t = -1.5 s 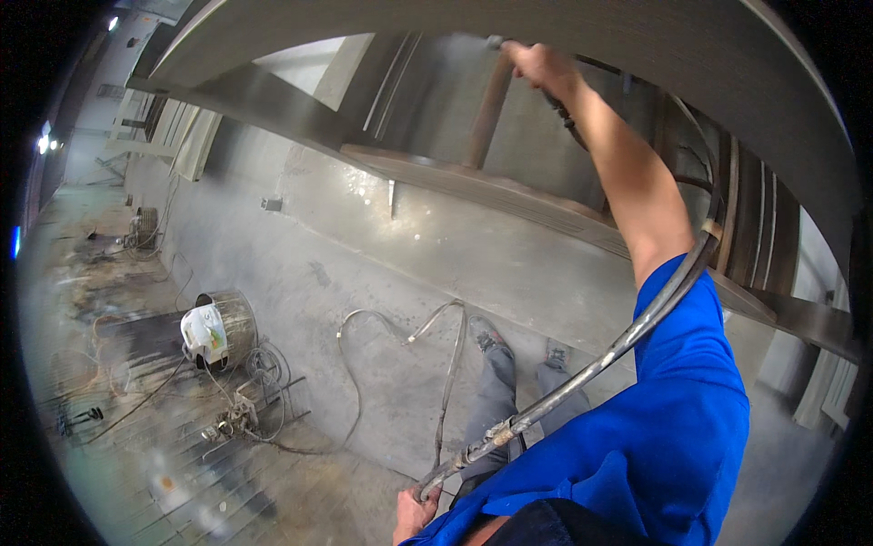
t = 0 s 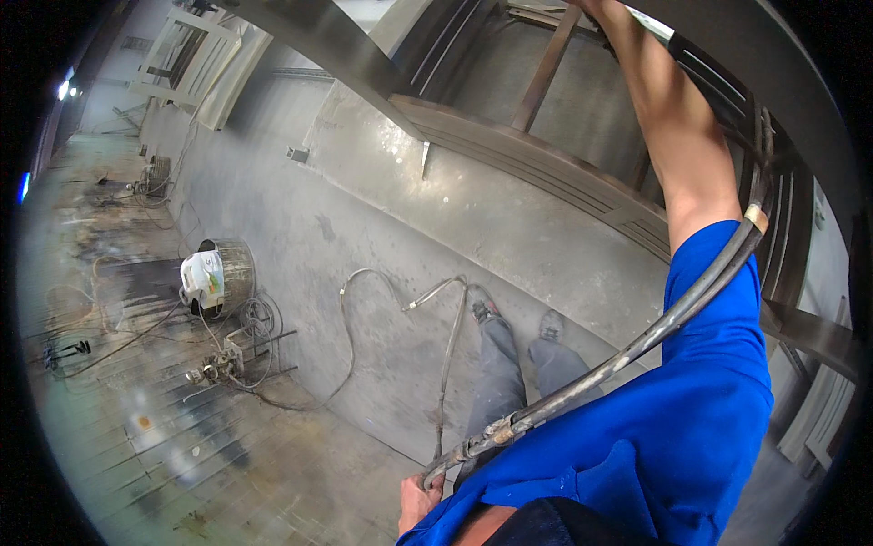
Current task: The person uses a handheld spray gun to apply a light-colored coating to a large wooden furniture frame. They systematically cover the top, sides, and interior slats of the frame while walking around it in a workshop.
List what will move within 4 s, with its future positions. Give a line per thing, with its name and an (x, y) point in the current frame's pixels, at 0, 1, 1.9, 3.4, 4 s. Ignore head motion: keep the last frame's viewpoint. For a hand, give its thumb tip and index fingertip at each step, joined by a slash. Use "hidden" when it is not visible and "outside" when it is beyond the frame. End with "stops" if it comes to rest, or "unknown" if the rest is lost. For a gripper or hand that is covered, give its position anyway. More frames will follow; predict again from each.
metal spray gun: hidden (617, 45) hidden (753, 393) (820, 428)
paint-stained spray hoses: (511, 427) (437, 376) (491, 376) (544, 491) (677, 493)
left hand: (439, 477)/(433, 479) (355, 419)/(345, 419) (402, 409)/(384, 404) (484, 500)/(462, 495) (642, 509)/(630, 507)
right hand: outside outside (827, 165)/(825, 164) (750, 405)/(761, 370) (819, 430)/(824, 414)

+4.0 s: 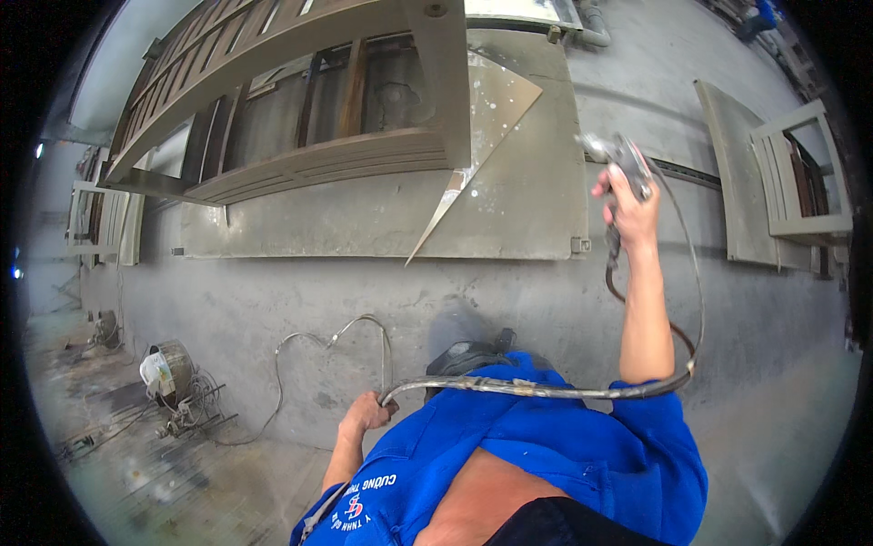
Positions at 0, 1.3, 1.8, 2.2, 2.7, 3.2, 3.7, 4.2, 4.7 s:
metal spray gun: (622, 164) (506, 29) outside (435, 8) (370, 50) (343, 48) (317, 47) (387, 22) (459, 8)
paint-stained spray hoses: (477, 385) (681, 242) (668, 231) (666, 203) (665, 193) (662, 210) (628, 208) (644, 180) (703, 226)
left hand: (395, 405)/(386, 406) (695, 292)/(688, 296) (695, 288)/(687, 294) (693, 242)/(688, 249) (676, 237)/(675, 246) (657, 252)/(654, 264) (653, 234)/(652, 246) (661, 232)/(661, 240) (659, 281)/(659, 287)
right hand: (609, 166)/(613, 143) (512, 32)/(490, 23) outside (402, 6)/(393, 3) (374, 52)/(361, 53) (381, 14)/(372, 10) (322, 48)/(309, 45) (348, 7)/(338, 7) (461, 13)/(446, 4)

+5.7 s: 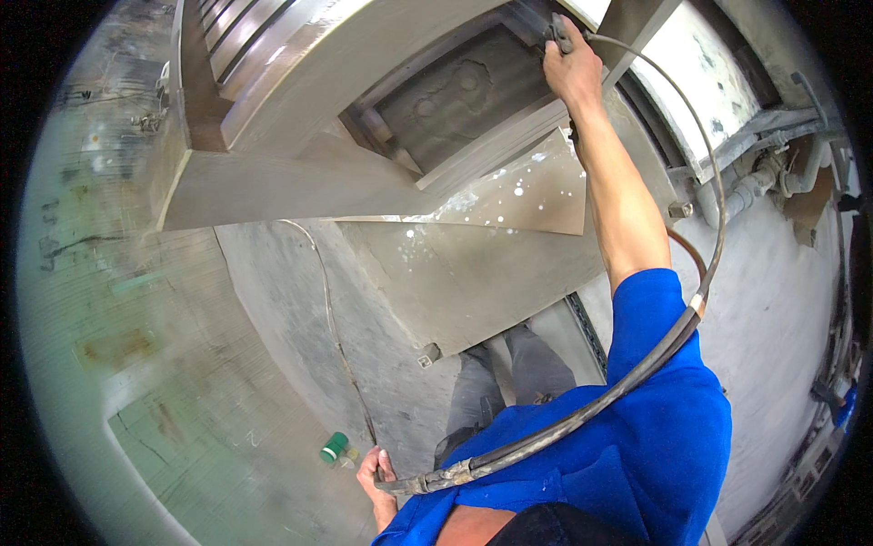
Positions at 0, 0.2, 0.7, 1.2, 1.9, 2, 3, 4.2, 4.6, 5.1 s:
metal spray gun: (561, 37) (527, 49) (571, 213) (410, 368) (329, 110) (333, 103) hidden (364, 23) (263, 94) (208, 232)
paint-stained spray hoses: (477, 467) (481, 465) (346, 480) (202, 431) (206, 151) (211, 140) (279, 79) (250, 81) (230, 111) (218, 171)
left hand: (383, 453)/(383, 455) (375, 447)/(374, 449) (227, 413)/(230, 411) (118, 353)/(117, 352) (178, 91)/(178, 91) (188, 82)/(187, 83) (225, 59)/(220, 64) (220, 53)/(217, 58) (225, 70)/(228, 70) (200, 135)/(205, 132)
right hand: (544, 44)/(555, 18) (526, 53)/(532, 25) (552, 208)/(579, 190) (396, 353)/(420, 348) (320, 105)/(341, 111) (326, 97)/(346, 102) outside (362, 12)/(379, 15) (259, 89)/(273, 94) (205, 224)/(214, 240)

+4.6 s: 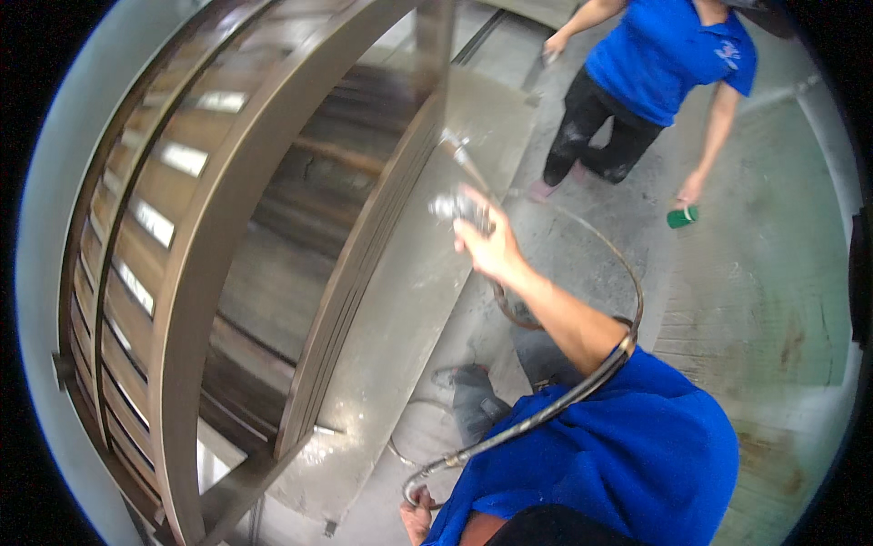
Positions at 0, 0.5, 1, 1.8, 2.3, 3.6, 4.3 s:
metal spray gun: (464, 213) (641, 214) (673, 192) (691, 128) (699, 109) (717, 126) (531, 506)
paint-stained spray hoses: (484, 446) (566, 418) (595, 353) (669, 307) (667, 310) (689, 321) (568, 531)
slatted wooden bench frame: (259, 239) (259, 239) (259, 239) (259, 239) (259, 239) (341, 342) (254, 441)
gray rotating platform: (389, 293) (389, 293) (389, 293) (389, 293) (389, 293) (443, 341) (361, 437)
left hand: (426, 490)/(424, 490) (533, 476)/(525, 479) (565, 420)/(553, 427) (642, 367)/(633, 370) (665, 373)/(656, 376) (670, 382)/(661, 386) (465, 502)/(464, 509)
right hand: (458, 227)/(459, 190) (639, 228)/(639, 196) (673, 204)/(660, 178) (694, 132)/(687, 137) (702, 115)/(693, 118) (719, 134)/(708, 110) (544, 502)/(518, 512)

